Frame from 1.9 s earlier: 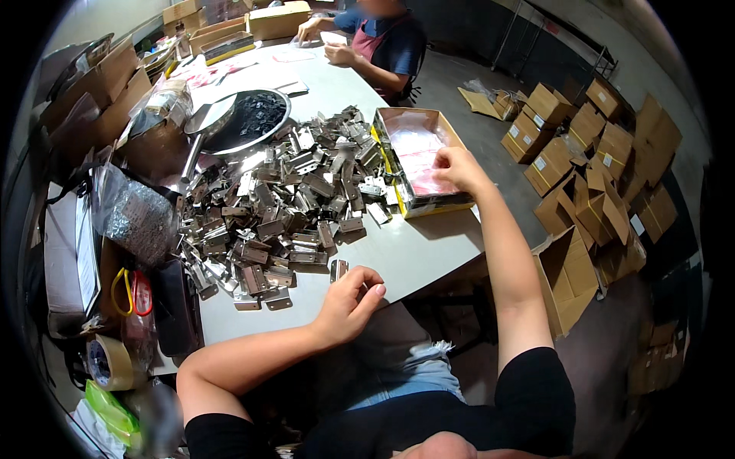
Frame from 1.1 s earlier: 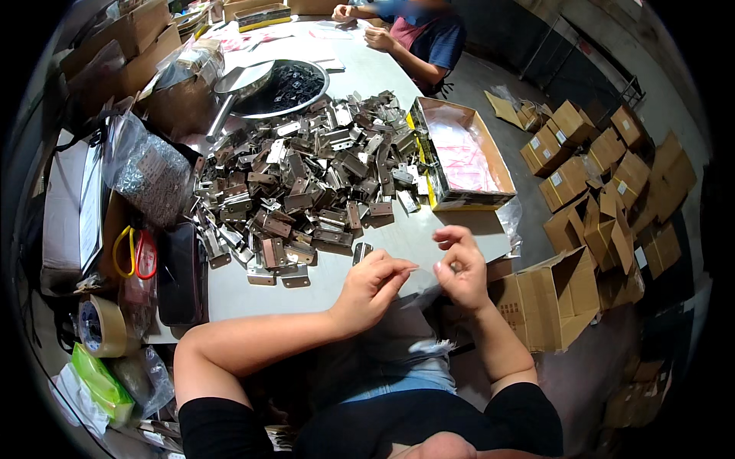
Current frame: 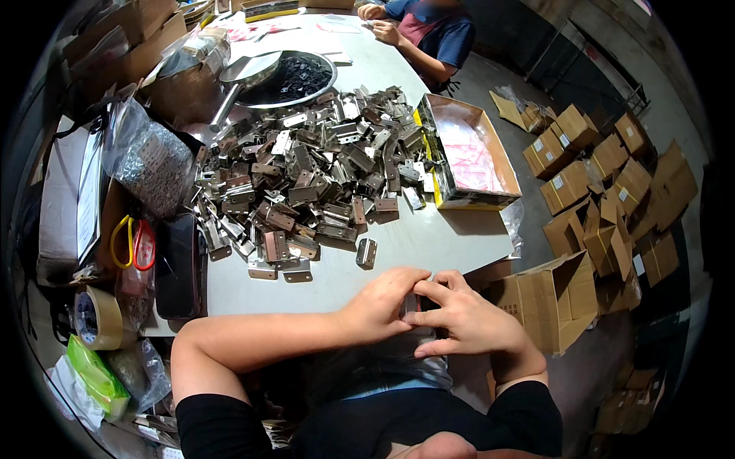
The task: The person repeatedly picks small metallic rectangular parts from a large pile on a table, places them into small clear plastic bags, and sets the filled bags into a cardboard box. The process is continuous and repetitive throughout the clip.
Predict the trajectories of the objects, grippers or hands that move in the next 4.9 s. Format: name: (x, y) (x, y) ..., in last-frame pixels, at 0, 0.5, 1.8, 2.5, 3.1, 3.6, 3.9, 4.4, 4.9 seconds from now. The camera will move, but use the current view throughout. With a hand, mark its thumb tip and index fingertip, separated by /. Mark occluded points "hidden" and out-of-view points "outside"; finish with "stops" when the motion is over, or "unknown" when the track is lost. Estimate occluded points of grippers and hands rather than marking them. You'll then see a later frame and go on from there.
small clear zip bag: (411, 305) (415, 333) (415, 310) (412, 307) (413, 311) (415, 315) stops
metal hinge plate: (366, 252) (366, 252) (399, 243) hidden hidden hidden hidden hidden hidden
metal hinge plate: (413, 197) (410, 198) (402, 239) hidden hidden hidden hidden hidden hidden
metal hinge plate: (386, 204) (386, 204) (386, 204) (386, 204) (385, 202) (432, 228) (418, 224) (422, 248) (425, 260)
metal hinge plate: hidden hidden hidden hidden hidden (394, 231) (394, 231) (415, 232) (411, 227)
left hand: (419, 313)/(426, 278) (422, 355)/(430, 330) (432, 334)/(436, 306) (431, 327)/(432, 309) (430, 334)/(433, 315) (430, 339)/(433, 320) stops
right hand: (418, 343)/(411, 319) (413, 212)/(418, 204) (412, 235)/(412, 230) (385, 208)/(400, 199) (375, 199)/(376, 187) (437, 229)/(433, 218) (418, 220)/(415, 205) (433, 255)/(434, 250) (432, 261)/(430, 249)

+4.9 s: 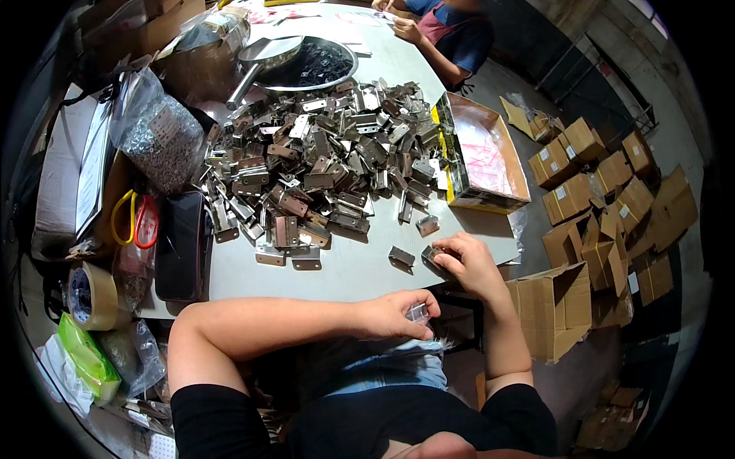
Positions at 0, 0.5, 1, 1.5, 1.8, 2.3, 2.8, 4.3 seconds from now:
small clear zip bag: (418, 313) (417, 312) (413, 321) (419, 329) (415, 334) (417, 330) (418, 325) (408, 320)
metal hinge plate: (433, 257) (427, 275) hidden hidden hidden hidden hidden hidden
metal hinge plate: (427, 226) (427, 226) (427, 226) (433, 249) (440, 268) (403, 262) (412, 260) hidden
left hand: (432, 338)/(436, 319) (432, 337)/(437, 314) (430, 345)/(438, 323) (427, 356)/(437, 332) (424, 362)/(434, 340) (425, 356)/(436, 333) (428, 350)/(435, 327) (430, 344)/(434, 325)
right hand: (439, 258)/(438, 247) (437, 272)/(439, 262) (421, 326)/(417, 310) (429, 288)/(430, 257) (442, 271)/(442, 259) (406, 260)/(410, 248) (410, 271)/(418, 254) (420, 322)/(414, 310)

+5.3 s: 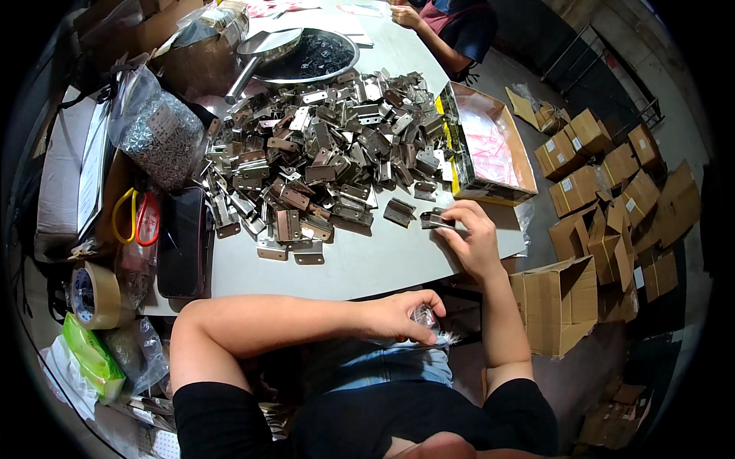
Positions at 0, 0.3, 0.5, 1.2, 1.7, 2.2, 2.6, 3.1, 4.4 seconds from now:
small clear zip bag: (424, 318) (423, 317) (425, 312) (421, 307) (421, 309) (425, 291) (421, 276) (417, 249) (428, 255)
metal hinge plate: (435, 219) (431, 220) (442, 240) (427, 307) hidden hidden hidden hidden hidden
left hand: (435, 343)/(441, 319) (436, 341)/(442, 316) (438, 337)/(444, 310) (441, 328)/(440, 299) (442, 335)/(442, 299) (441, 330)/(448, 275) (432, 297)/(438, 264) (421, 257)/(419, 231) (415, 240)/(412, 244)
right hand: (444, 229)/(450, 218) (435, 231)/(438, 221) (446, 253)/(450, 242) (442, 322)/(439, 312) (433, 315)/(433, 305) (431, 312)/(434, 303) (434, 293)/(440, 281) (433, 252)/(436, 245) (457, 255)/(462, 252)

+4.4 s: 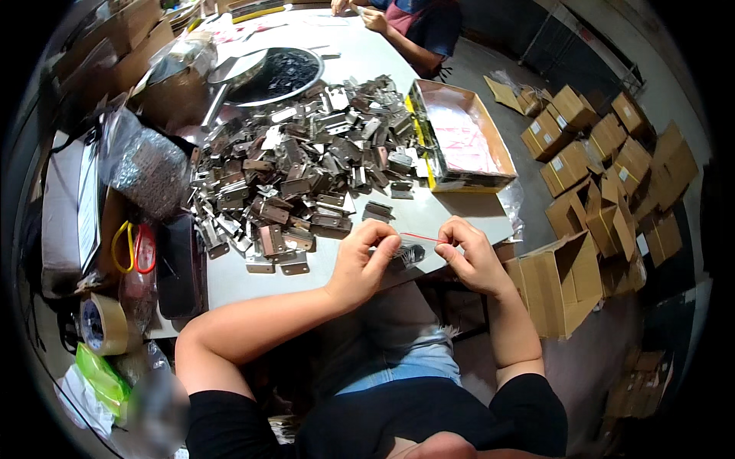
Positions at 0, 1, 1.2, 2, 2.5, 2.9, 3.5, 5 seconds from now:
small clear zip bag: hidden hidden hidden (479, 154) (468, 160) (435, 195) (428, 261) (415, 288)
left hand: (394, 239)/(392, 243) (400, 252)/(395, 246) (403, 256)/(398, 248) (408, 260)/(403, 240) (406, 259)/(401, 240) (445, 244)/(427, 208) (414, 258)/(424, 243) (415, 301)/(423, 256)
right hand: (439, 248)/(444, 244) (445, 152)/(446, 133) (449, 141)/(451, 142) (491, 144)/(490, 150) (499, 132)/(489, 134) (464, 159)/(463, 161) (487, 149)/(499, 132) (421, 326)/(416, 300)

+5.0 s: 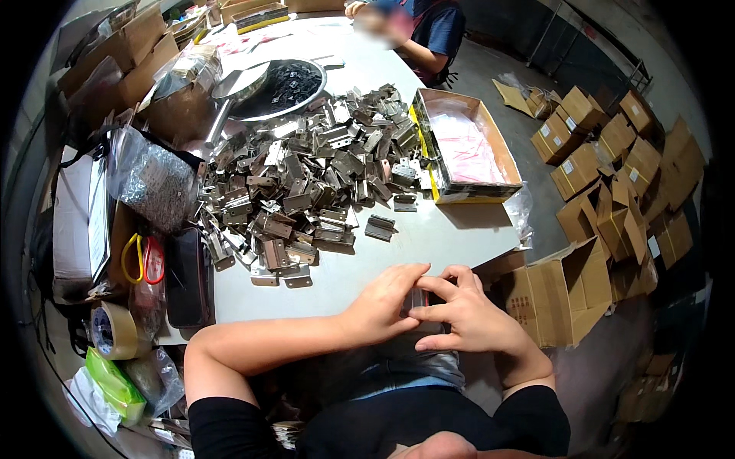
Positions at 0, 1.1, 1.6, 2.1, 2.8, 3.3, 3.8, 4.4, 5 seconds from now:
small clear zip bag: (417, 302) (420, 318) (411, 313) (416, 320) (420, 321) (422, 318) (420, 310) (408, 297) (397, 305)
metal hinge plate: (380, 227) (410, 257) (420, 298) hidden hidden hidden hidden hidden hidden
metal hinge plate: (404, 203) (404, 203) (404, 203) (404, 204) (390, 196) (383, 204) (386, 237) (406, 282) hidden
left hand: (417, 314)/(425, 270) (431, 337)/(432, 316) (431, 330)/(439, 315) (431, 343)/(439, 322) (432, 344)/(439, 323) (436, 333)/(441, 312) (436, 329)/(441, 313) (432, 308)/(438, 286) (428, 275)/(437, 267)
right hand: (421, 340)/(417, 315) (420, 258)/(416, 246) (436, 308)/(426, 299) (413, 206)/(412, 192) (390, 187)/(393, 188) (376, 206)/(387, 190) (390, 236)/(387, 224) (411, 280)/(420, 280) (425, 296)/(418, 285)

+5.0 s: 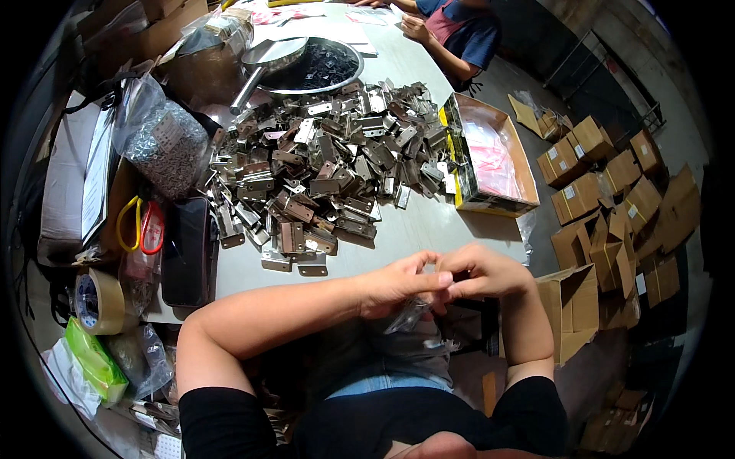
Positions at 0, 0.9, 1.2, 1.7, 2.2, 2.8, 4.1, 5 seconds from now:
small clear zip bag: (413, 305) (436, 306) (438, 309) (433, 305) (423, 313) (420, 299) (439, 314) (437, 313)
metal hinge plate: (402, 196) (403, 199) (398, 208) (406, 241) (427, 296) hidden hidden hidden
metal hinge plate: hidden hidden hidden hidden hidden hidden (447, 235) (430, 252)
left hand: (450, 279)/(453, 271) (446, 331)/(449, 315) (445, 334)/(448, 320) (447, 326)/(453, 307) (447, 314)/(450, 304) (445, 297)/(445, 298) (440, 342)/(447, 325) (437, 339)/(446, 320)
right hand: (444, 299)/(437, 287) (409, 200)/(412, 187) (393, 217)/(402, 195) (412, 239)/(412, 228) (439, 297)/(435, 286) (449, 302)/(441, 288) (456, 228)/(460, 220) (439, 251)/(437, 239)

